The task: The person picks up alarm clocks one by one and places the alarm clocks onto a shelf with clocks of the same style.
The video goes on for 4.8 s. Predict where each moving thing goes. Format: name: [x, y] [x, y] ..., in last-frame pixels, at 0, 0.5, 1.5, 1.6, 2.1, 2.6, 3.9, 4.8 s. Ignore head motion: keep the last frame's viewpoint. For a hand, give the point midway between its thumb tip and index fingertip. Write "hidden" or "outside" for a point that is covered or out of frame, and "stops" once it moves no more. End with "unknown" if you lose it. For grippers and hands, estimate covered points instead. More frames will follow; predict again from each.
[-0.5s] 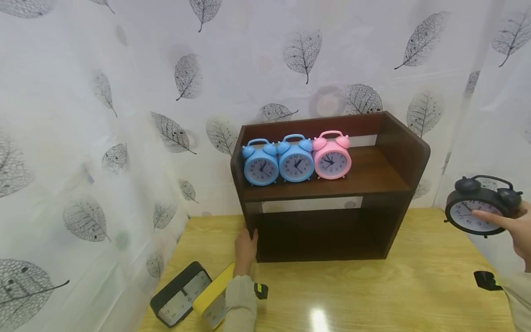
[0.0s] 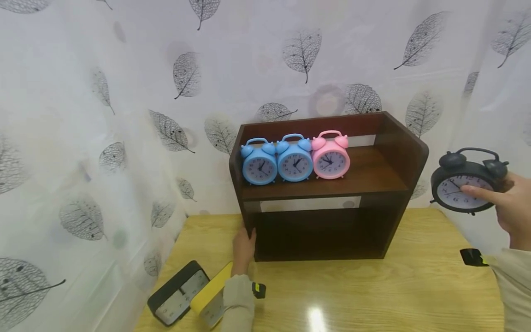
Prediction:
black twin-bell alarm clock: [465, 185] [449, 168] [400, 161] [395, 160] [383, 162] [377, 163] stops
right hand: [466, 178] [449, 160] unknown

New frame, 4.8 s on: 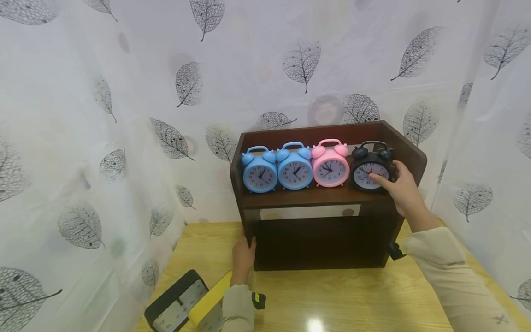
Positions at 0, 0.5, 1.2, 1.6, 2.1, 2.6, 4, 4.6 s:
right hand: [380, 165] [382, 165] [381, 161] [381, 161] [384, 165] [399, 183] [395, 218] [396, 217]

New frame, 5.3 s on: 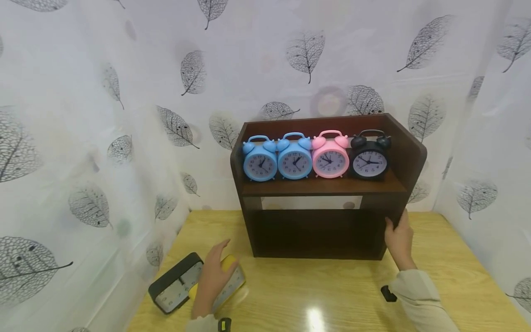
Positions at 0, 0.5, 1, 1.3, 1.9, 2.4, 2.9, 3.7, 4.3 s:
left hand: [233, 251] [222, 263] [217, 270] [216, 273] [210, 277] [203, 286] stops

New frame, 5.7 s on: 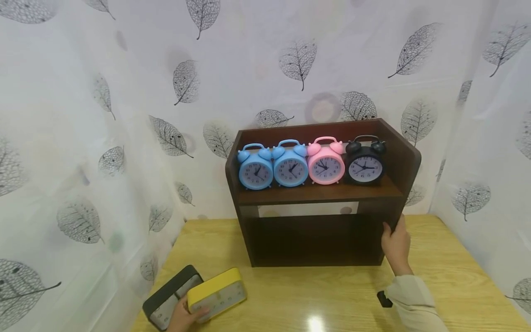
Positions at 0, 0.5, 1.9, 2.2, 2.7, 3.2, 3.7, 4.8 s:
yellow rectangular alarm clock: [217, 294] [219, 293] [239, 290] [244, 284] [256, 274] [276, 260] [293, 250] [321, 232]
left hand: [207, 299] [209, 299] [229, 292] [234, 288] [245, 278] [266, 263] [282, 253] [310, 234]

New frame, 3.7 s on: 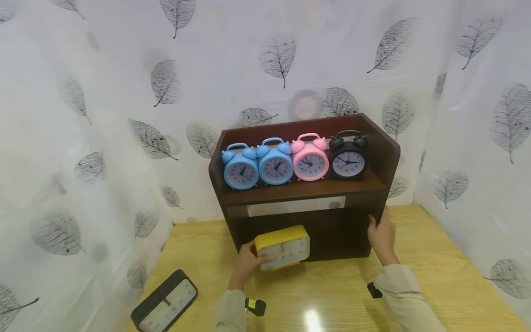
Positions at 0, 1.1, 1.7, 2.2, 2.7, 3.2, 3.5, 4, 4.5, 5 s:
yellow rectangular alarm clock: [282, 247] [309, 228] [319, 224] [323, 223] [325, 220] [326, 223] [330, 224] [331, 225] stops
left hand: [272, 251] [298, 231] [309, 228] [314, 227] [315, 222] [316, 223] [318, 223] [320, 224] stops

